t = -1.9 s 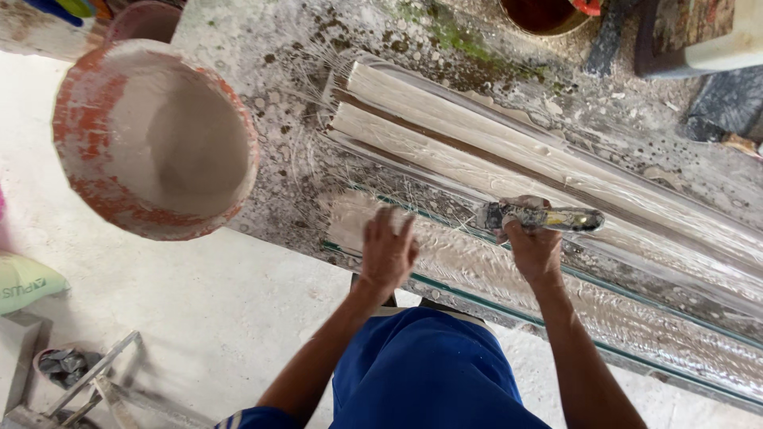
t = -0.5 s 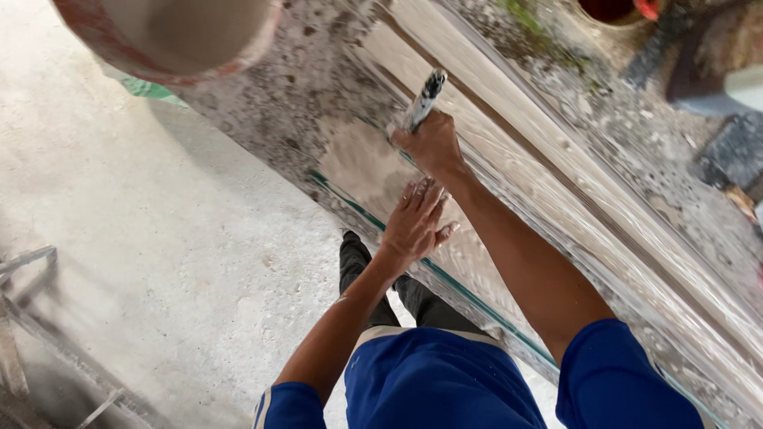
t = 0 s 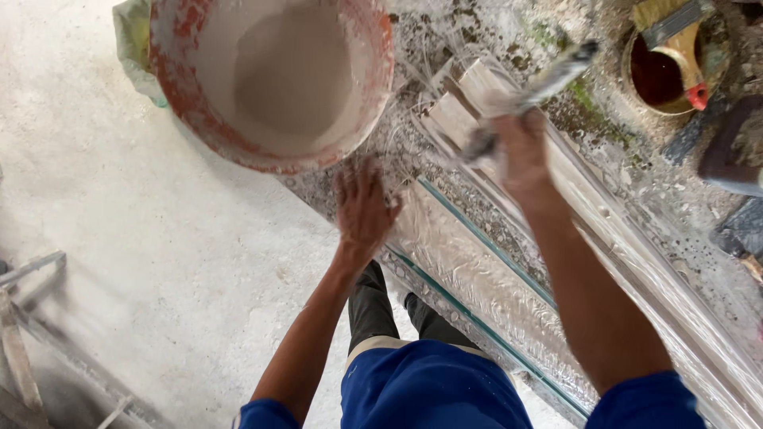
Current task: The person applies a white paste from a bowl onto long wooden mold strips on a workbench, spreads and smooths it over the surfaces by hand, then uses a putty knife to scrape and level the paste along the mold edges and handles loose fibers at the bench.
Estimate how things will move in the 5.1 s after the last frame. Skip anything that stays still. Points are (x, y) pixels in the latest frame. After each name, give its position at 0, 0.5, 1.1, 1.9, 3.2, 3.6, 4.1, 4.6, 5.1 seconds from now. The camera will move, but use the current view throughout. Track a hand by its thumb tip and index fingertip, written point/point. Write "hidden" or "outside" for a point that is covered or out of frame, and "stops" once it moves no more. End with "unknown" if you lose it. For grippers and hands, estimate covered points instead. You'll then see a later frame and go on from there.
putty knife: (531, 98) (567, 64) stops
left hand: (403, 197)/(380, 167) (400, 210)/(390, 181) (352, 279)/(333, 260) (532, 400)/(514, 376) outside outside outside outside outside
right hand: (490, 106)/(483, 115) (560, 81)/(598, 69) (363, 222)/(385, 189) (537, 353)/(560, 324) outside outside outside outside (564, 334)/(559, 314)

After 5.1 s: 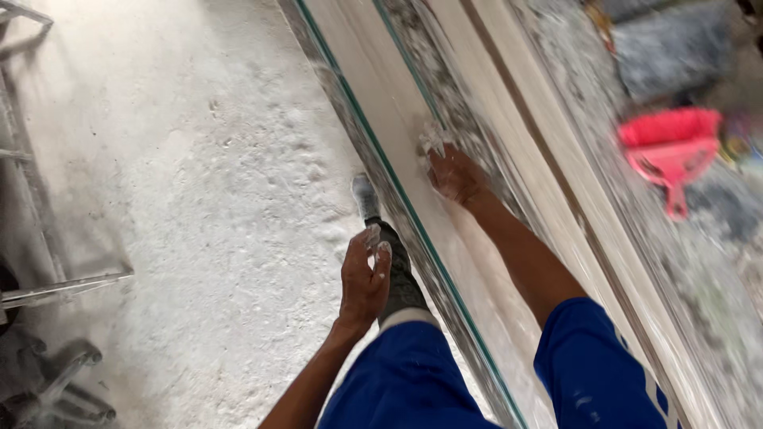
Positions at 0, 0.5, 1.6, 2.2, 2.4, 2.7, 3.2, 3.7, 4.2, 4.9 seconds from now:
left hand: (383, 247)/(375, 229) (270, 28)/(266, 23) outside outside outside outside outside outside outside outside
right hand: (426, 167)/(426, 142) outside outside outside outside outside outside outside outside outside

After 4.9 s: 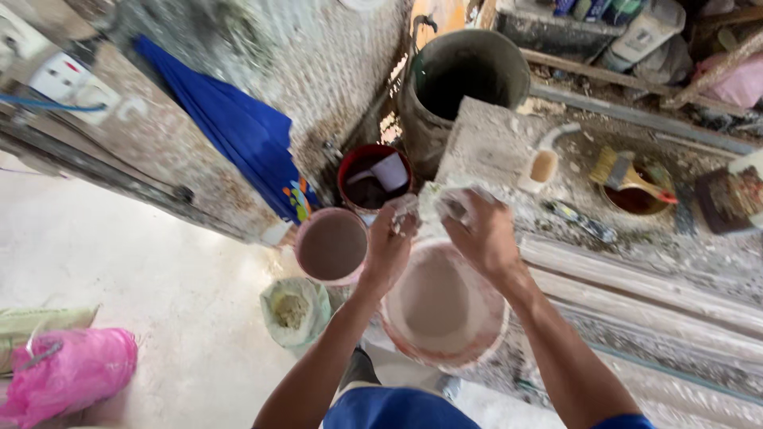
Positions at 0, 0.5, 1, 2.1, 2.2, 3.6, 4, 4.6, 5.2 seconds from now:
thin wire loop: hidden hidden hidden (339, 43) (345, 76) (281, 154) (327, 171) (546, 340) (558, 371)
thin wire loop: hidden hidden hidden hidden hidden (289, 156) (332, 173) (523, 299) (554, 358)
thin wire loop: hidden hidden hidden hidden hidden (300, 67) (363, 148) (517, 298) (539, 357)
left hand: (411, 215)/(412, 211) (291, 132)/(290, 124) (289, 110)/(288, 100) (278, 68)/(272, 63) (291, 87)/(292, 82) (290, 147)/(303, 152) (335, 166)/(348, 167) (510, 300)/(510, 298) (535, 360)/(537, 360)
right hand: (448, 216)/(451, 196) (270, 74)/(293, 53) (294, 65)/(315, 64) (338, 70)/(341, 70) (336, 91)/(341, 95) (305, 95)/(316, 75) (364, 155)/(370, 138) (543, 343)/(540, 338) (586, 370)/(584, 359)

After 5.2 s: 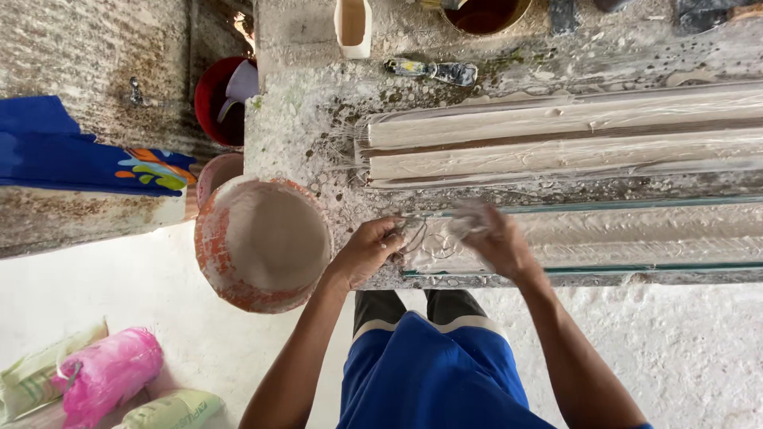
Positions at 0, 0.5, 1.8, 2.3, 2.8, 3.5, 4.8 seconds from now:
thin wire loop: (411, 231) (410, 202) (382, 120) (382, 120) (382, 120) (382, 120) (383, 130)
thin wire loop: (411, 231) (395, 209) (365, 176) (357, 176) (385, 174) (380, 169) hidden
left hand: (405, 236)/(412, 235) (393, 212)/(396, 206) (370, 171)/(370, 168) (347, 169)/(345, 174) (372, 168)/(353, 166) (386, 171)/(353, 162) (386, 151)/(381, 143)
right hand: (462, 226)/(464, 213) (427, 200)/(427, 195) (379, 170)/(385, 161) (355, 177)/(351, 162) (411, 173)/(426, 165) (409, 209)/(409, 183) (410, 138)/(392, 112)

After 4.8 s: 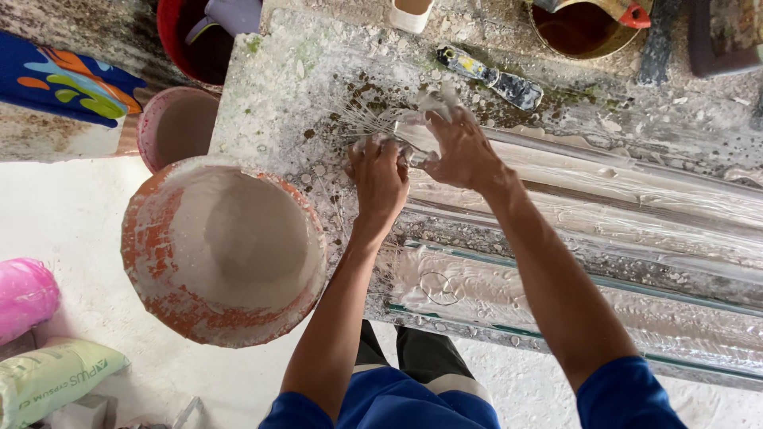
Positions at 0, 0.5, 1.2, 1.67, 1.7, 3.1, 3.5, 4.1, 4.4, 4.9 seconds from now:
thin wire loop: (411, 141) (400, 141) (402, 142) (401, 146) (397, 144) (400, 138) (406, 140) (398, 139) (389, 137) (383, 136)
left hand: (400, 158)/(397, 148) (404, 151)/(399, 132) (396, 171)/(375, 153) (413, 154)/(407, 134) (410, 151)/(405, 132) (385, 146)/(363, 141) (396, 143)/(361, 130) (389, 143)/(356, 122) (391, 140)/(353, 122) (378, 138)/(348, 125)
right hand: (433, 152)/(421, 116) (412, 143)/(404, 127) (415, 123)/(409, 112) (420, 150)/(417, 123) (414, 149)/(417, 117) (429, 144)/(441, 141) (433, 152)/(457, 146) (424, 189)/(432, 154) (515, 198)/(548, 166) (596, 212)/(624, 186)

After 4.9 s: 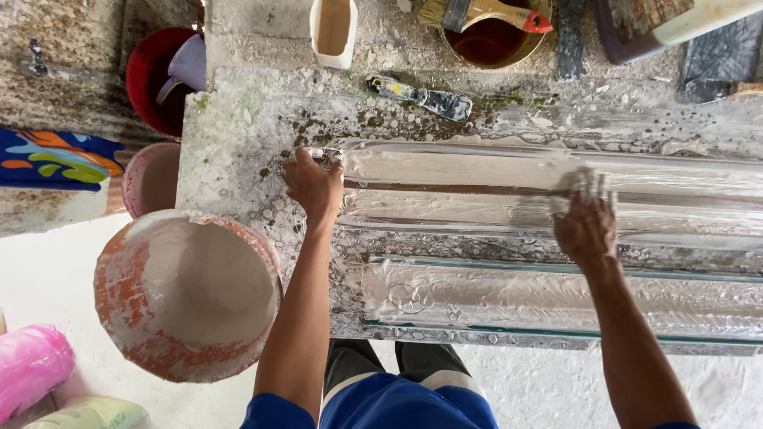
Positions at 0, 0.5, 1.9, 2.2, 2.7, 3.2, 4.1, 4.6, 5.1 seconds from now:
thin wire loop: (409, 294) (409, 294) (365, 269) (358, 303) (359, 283) (368, 284) (382, 286) (377, 279) (370, 283)
left hand: (338, 160)/(309, 152) (368, 257)/(363, 246) (368, 269)/(376, 262) (366, 291)/(372, 290) (359, 275)/(362, 264) (328, 268)/(315, 248) (387, 269)/(354, 257) (375, 259)/(352, 251) (370, 274)/(358, 260)
right hand: (554, 198)/(577, 170) (457, 251)/(461, 248) (386, 244)/(387, 225) (366, 275)/(343, 233) (377, 283)/(377, 232) (334, 270)/(333, 249) (437, 283)/(450, 260) (393, 305)/(407, 268) (378, 315)/(380, 279)

